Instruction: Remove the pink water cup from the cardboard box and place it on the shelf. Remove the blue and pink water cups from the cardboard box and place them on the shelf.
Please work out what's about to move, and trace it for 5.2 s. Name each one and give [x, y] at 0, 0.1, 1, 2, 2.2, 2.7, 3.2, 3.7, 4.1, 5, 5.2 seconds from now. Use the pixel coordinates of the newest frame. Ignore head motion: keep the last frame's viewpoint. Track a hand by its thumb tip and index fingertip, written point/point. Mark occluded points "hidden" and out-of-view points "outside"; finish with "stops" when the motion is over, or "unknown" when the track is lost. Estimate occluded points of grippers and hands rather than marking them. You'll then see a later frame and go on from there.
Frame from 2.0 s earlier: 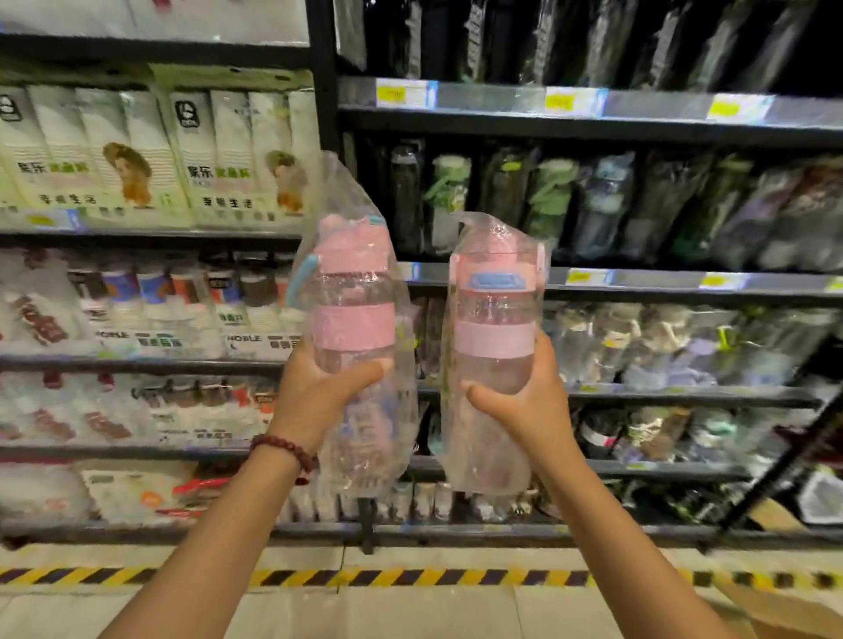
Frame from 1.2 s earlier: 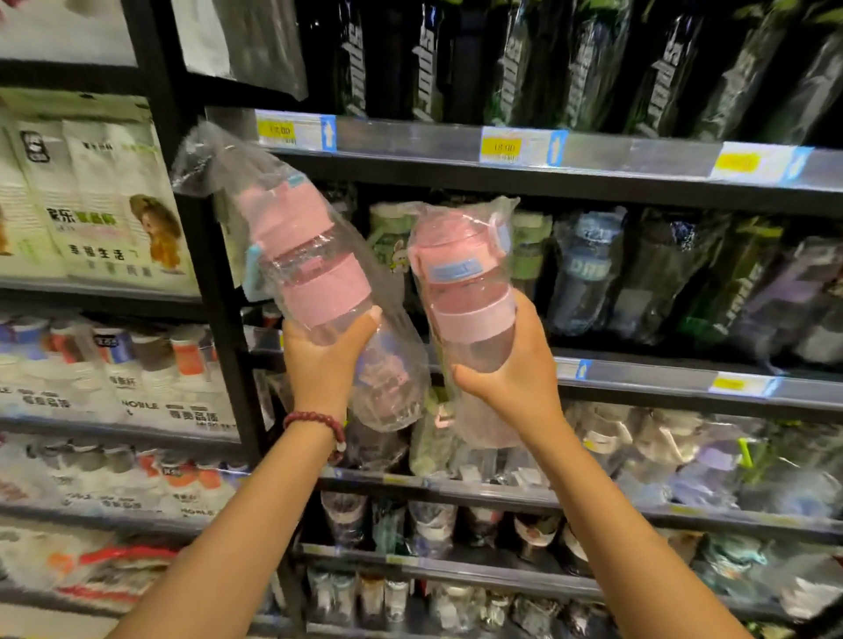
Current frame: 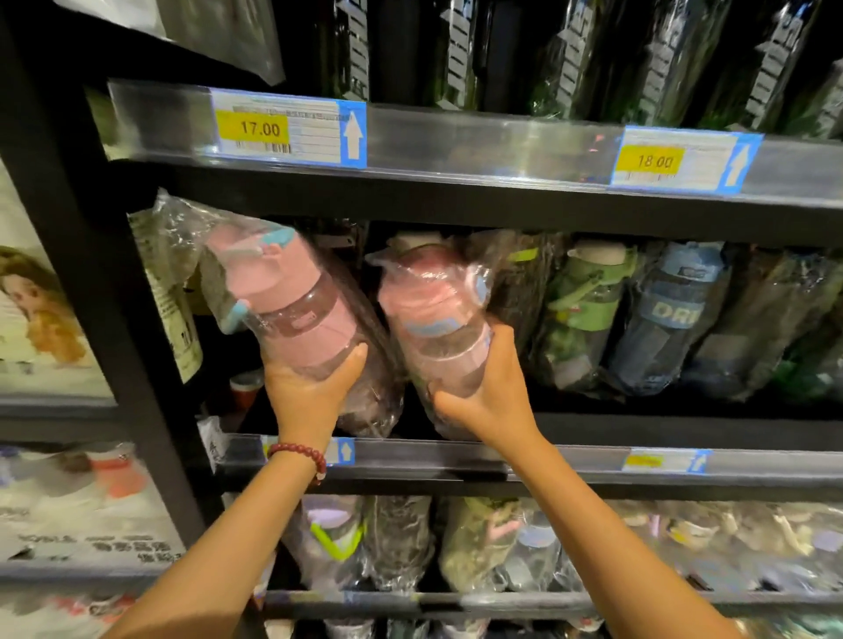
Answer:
pink bottle with blue-gray lid strip: [445, 343] [452, 341] [425, 334] [428, 331] [427, 329] [423, 335] stops
left hand: [363, 346]/[303, 310] [358, 354]/[300, 320] [358, 375]/[295, 333] [347, 386]/[311, 338] [345, 387]/[314, 343] [351, 411]/[295, 356] outside unknown
right hand: [427, 388]/[467, 323] [420, 379]/[470, 326] [396, 381]/[439, 320] [399, 389]/[438, 358] [397, 389]/[435, 360] [426, 407]/[465, 344] outside unknown

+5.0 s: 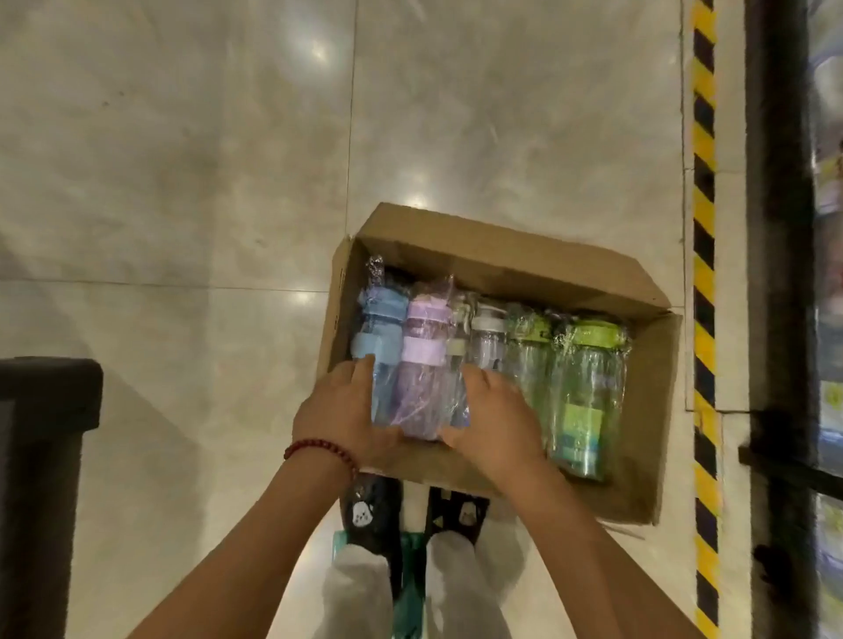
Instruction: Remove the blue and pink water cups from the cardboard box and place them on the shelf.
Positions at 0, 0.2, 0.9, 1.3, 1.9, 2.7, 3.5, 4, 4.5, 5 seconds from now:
blue water bottle: [377, 353] [378, 347] [395, 372] [411, 384] hidden hidden hidden hidden hidden hidden
pink bottle with lilac band: [423, 365] [423, 365] [444, 361] [487, 378] hidden hidden hidden hidden hidden hidden
left hand: [412, 426]/[379, 355] [411, 398]/[359, 340] [421, 380]/[388, 359] [448, 397]/[413, 358] unknown
right hand: [439, 420]/[458, 363] [423, 384]/[453, 341] [423, 367]/[449, 336] [462, 401]/[491, 356] unknown

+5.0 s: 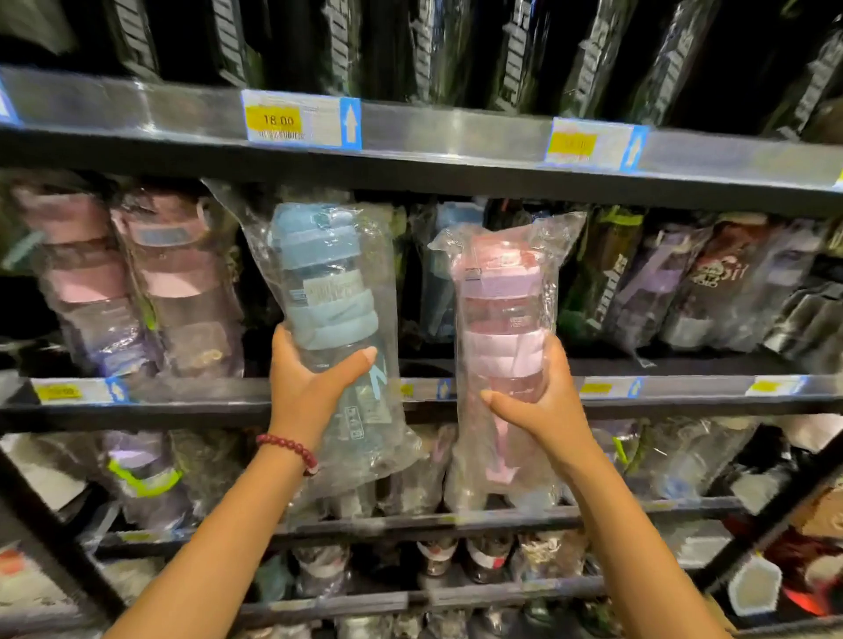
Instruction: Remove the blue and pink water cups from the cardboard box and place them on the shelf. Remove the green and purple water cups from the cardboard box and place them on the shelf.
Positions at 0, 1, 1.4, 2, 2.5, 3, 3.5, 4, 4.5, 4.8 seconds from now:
blue water bottle: [337, 337] [328, 281] [303, 291] [285, 295] [289, 294] [290, 294] [295, 294] [289, 321] stops
pink bottle with lilac band: [503, 366] [448, 291] [413, 302] [395, 301] [373, 299] [373, 297] [376, 297] [363, 288] [363, 288] hidden
left hand: [375, 350]/[323, 306] [366, 287]/[316, 265] [332, 309]/[286, 293] [323, 330]/[269, 302] [325, 336]/[270, 310] [326, 338]/[267, 315] [327, 338]/[271, 321] [305, 386]/[248, 332] outside outside
right hand: [481, 393]/[524, 317] [444, 325]/[460, 263] [394, 331]/[422, 293] [373, 336]/[402, 311] [362, 346]/[372, 332] [346, 342]/[395, 308] [363, 353]/[373, 331] [387, 388]/[399, 333] outside outside

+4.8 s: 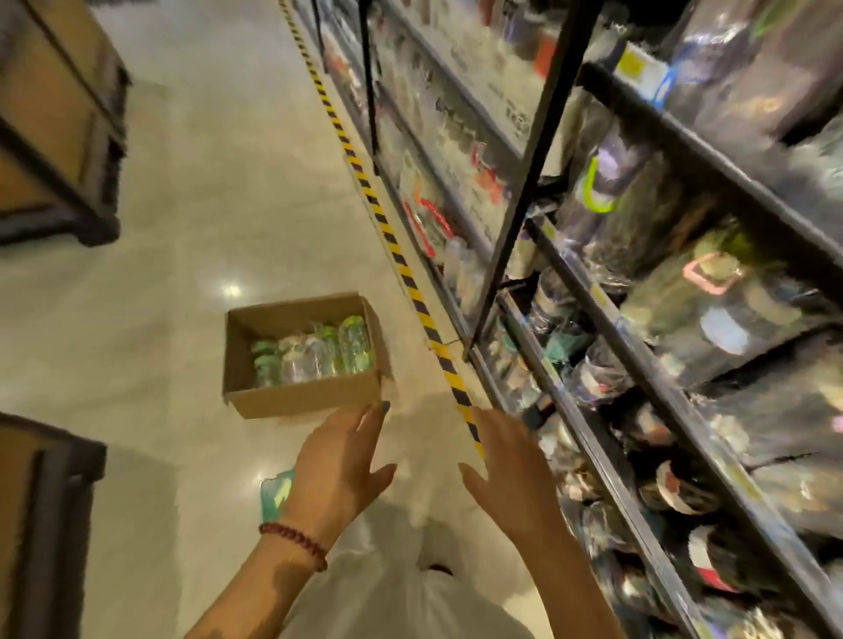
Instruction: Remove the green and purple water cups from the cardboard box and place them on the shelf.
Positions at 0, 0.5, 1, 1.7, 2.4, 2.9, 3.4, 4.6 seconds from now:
green-banded clear bottle: [266, 365] [266, 365] [266, 365] [266, 365] [266, 372] [267, 370] [250, 325] [144, 143]
cream and purple bottle: [294, 361] [294, 361] [294, 361] [294, 361] [291, 363] [290, 360] [282, 320] [240, 156]
left hand: [401, 462]/[389, 395] [226, 361]/[207, 311] [168, 308]/[147, 267] [241, 313]/[232, 299] [277, 377]/[252, 376] [277, 369]/[266, 370] [258, 322]/[252, 328] [136, 155]/[156, 145]
right hand: [454, 455]/[464, 401] [289, 355]/[293, 313] [222, 303]/[224, 262] [255, 311]/[258, 292] [282, 368]/[304, 356] [271, 355]/[300, 356] [266, 318]/[296, 316] [211, 152]/[284, 146]

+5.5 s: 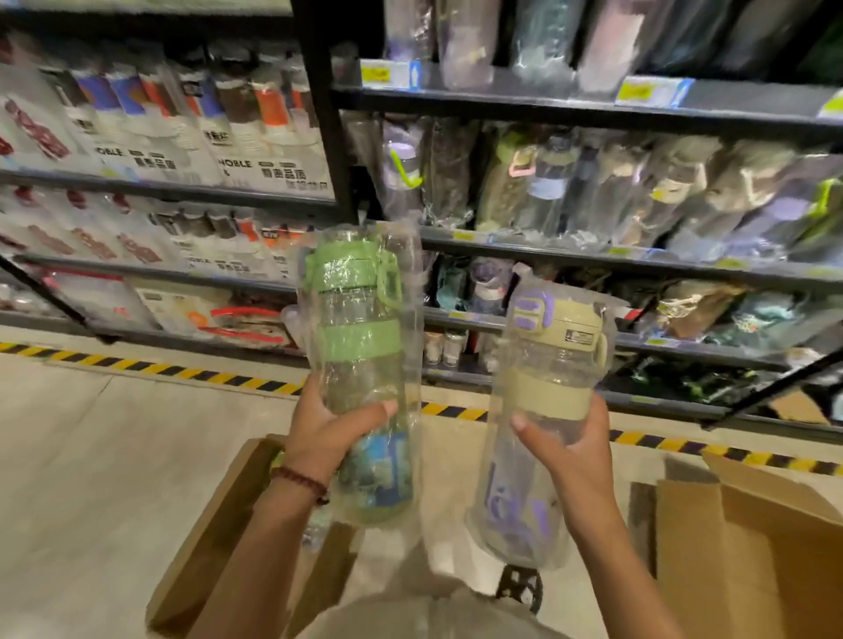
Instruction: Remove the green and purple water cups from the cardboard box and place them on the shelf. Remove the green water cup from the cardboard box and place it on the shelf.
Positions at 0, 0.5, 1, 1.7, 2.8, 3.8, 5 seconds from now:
green-banded clear bottle: [360, 375] [691, 291] [813, 169] outside outside outside outside
cream and purple bottle: [543, 424] outside outside outside outside outside outside
left hand: [403, 419]/[360, 368] [728, 333]/[660, 278] outside/[778, 165] outside outside [747, 39]/[694, 8] [699, 189]/[650, 145]
right hand: [505, 420]/[559, 378] [833, 351]/outside outside outside outside [795, 52]/[839, 19] [777, 162]/[768, 122]

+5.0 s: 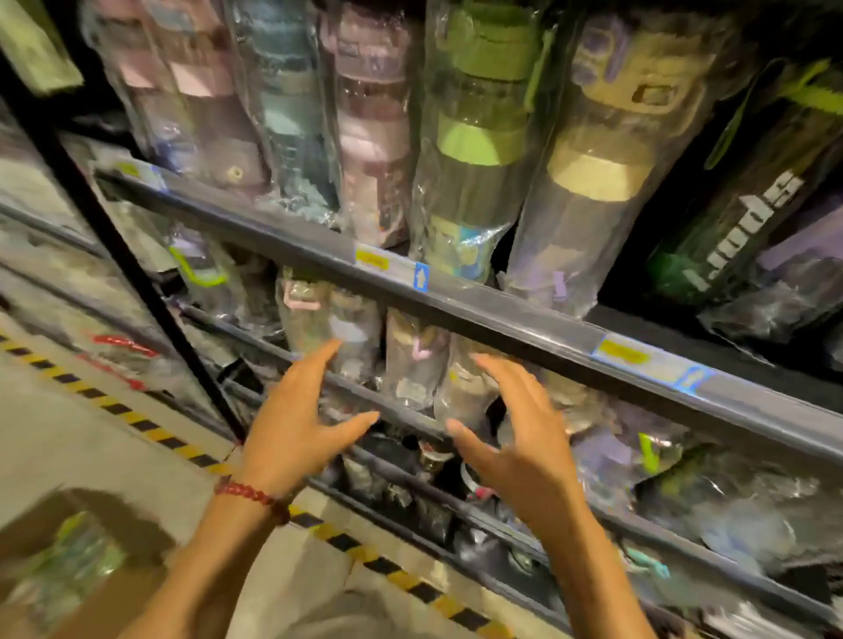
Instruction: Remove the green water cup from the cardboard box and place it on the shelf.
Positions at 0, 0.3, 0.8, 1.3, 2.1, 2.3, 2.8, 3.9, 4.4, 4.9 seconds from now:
lime green bottle with black label: hidden [52, 588] [52, 588] [52, 588] [52, 588] [52, 588] [46, 589] outside outside outside
lime green bottle with colorful label: hidden [92, 551] [92, 551] [92, 551] [92, 551] [92, 551] [93, 555] outside outside outside
left hand: [379, 414]/[341, 335] [273, 588]/[238, 516] outside outside outside outside [57, 594]/[28, 606] outside outside outside
right hand: [446, 420]/[461, 357] [341, 545]/[334, 489] outside outside outside outside [70, 575]/[87, 531] outside outside outside

